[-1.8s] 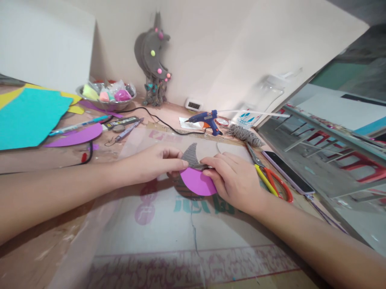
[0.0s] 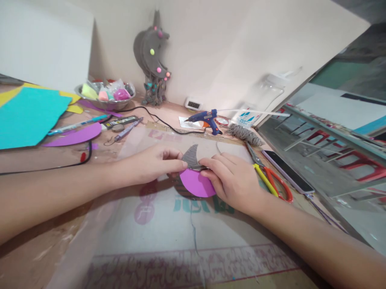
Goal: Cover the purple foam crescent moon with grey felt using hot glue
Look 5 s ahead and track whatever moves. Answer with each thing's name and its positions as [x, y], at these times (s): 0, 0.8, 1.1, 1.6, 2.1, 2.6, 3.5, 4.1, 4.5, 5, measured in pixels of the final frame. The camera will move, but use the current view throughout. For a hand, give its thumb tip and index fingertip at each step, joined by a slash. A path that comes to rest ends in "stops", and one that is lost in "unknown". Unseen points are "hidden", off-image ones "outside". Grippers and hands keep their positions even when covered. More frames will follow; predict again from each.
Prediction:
small pink thread snips: [202, 169] [215, 177] [210, 179] [209, 181] [212, 173] [214, 168] [202, 166] [206, 164] [206, 177] [209, 180]
left hand: [188, 166]/[177, 175] [189, 169]/[182, 176] [193, 170]/[188, 178] [190, 171]/[180, 176] [189, 169]/[176, 175] [188, 168]/[176, 175] [185, 169]/[179, 172] [186, 167]/[177, 172] [188, 162]/[179, 173] [191, 172]/[188, 176]
right hand: [203, 172]/[201, 164] [209, 175]/[203, 175] [210, 177]/[201, 177] [208, 178]/[200, 178] [208, 175]/[199, 173] [206, 167]/[200, 168] [203, 172]/[199, 164] [208, 168]/[203, 166] [194, 185]/[201, 176] [206, 181]/[202, 182]

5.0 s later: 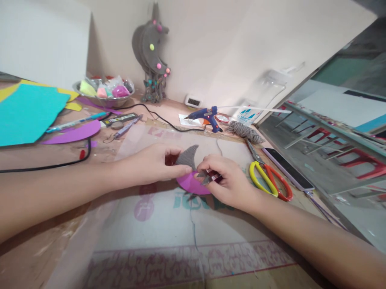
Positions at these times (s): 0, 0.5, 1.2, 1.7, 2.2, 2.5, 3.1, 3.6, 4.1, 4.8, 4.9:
small pink thread snips: [209, 177] [205, 179] [210, 176] [210, 168] [201, 167] stops
left hand: [191, 169]/[188, 173] [188, 171]/[184, 174] [189, 163]/[181, 173] stops
right hand: [206, 178]/[202, 179] [204, 179]/[197, 180] [206, 176]/[200, 179] [202, 178]/[197, 159] [201, 173]/[197, 160] [202, 173]/[197, 161] [202, 172]/[196, 163] stops

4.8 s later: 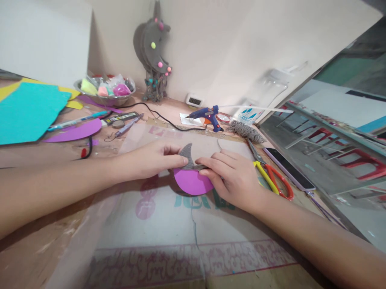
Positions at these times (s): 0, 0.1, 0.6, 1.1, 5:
purple foam crescent with grey tip: [191, 177] [191, 178] [192, 177] [191, 177] [206, 160]
small pink thread snips: [200, 167] [200, 167] [203, 165] [201, 166] [210, 154]
left hand: [190, 162]/[187, 171] [190, 162]/[188, 172] [187, 161]/[187, 169] [189, 161]/[184, 170] [191, 149]/[185, 156]

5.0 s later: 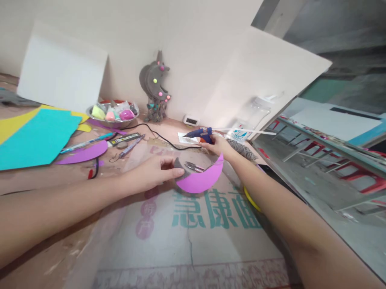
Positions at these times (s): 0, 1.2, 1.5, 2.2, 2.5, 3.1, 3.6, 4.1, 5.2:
purple foam crescent with grey tip: [199, 181] [190, 167] [189, 167] stops
left hand: [186, 171]/[181, 177] [179, 164]/[173, 169] [177, 165]/[170, 171] stops

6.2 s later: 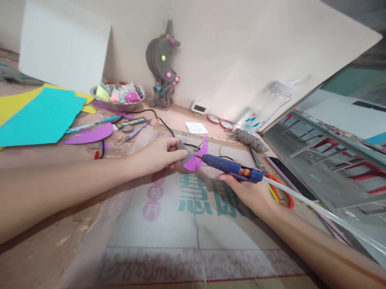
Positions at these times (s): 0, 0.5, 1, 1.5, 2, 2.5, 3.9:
purple foam crescent with grey tip: [195, 161] [195, 163] [201, 159] [199, 160] [205, 158] [206, 155] [198, 140]
blue hot glue gun: [232, 167] [232, 166] [239, 164] [236, 163] [243, 117] [211, 121] [212, 121]
left hand: [187, 154]/[181, 159] [189, 156]/[180, 160] [191, 150]/[182, 157] [191, 151]/[184, 158] [191, 151]/[183, 158] [193, 150]/[183, 157] [184, 138]/[177, 145]
right hand: [219, 173]/[219, 173] [218, 172]/[220, 172] [228, 169]/[233, 183] [224, 167]/[229, 175] [236, 124]/[233, 126] [209, 127]/[213, 131] [235, 138]/[229, 135]

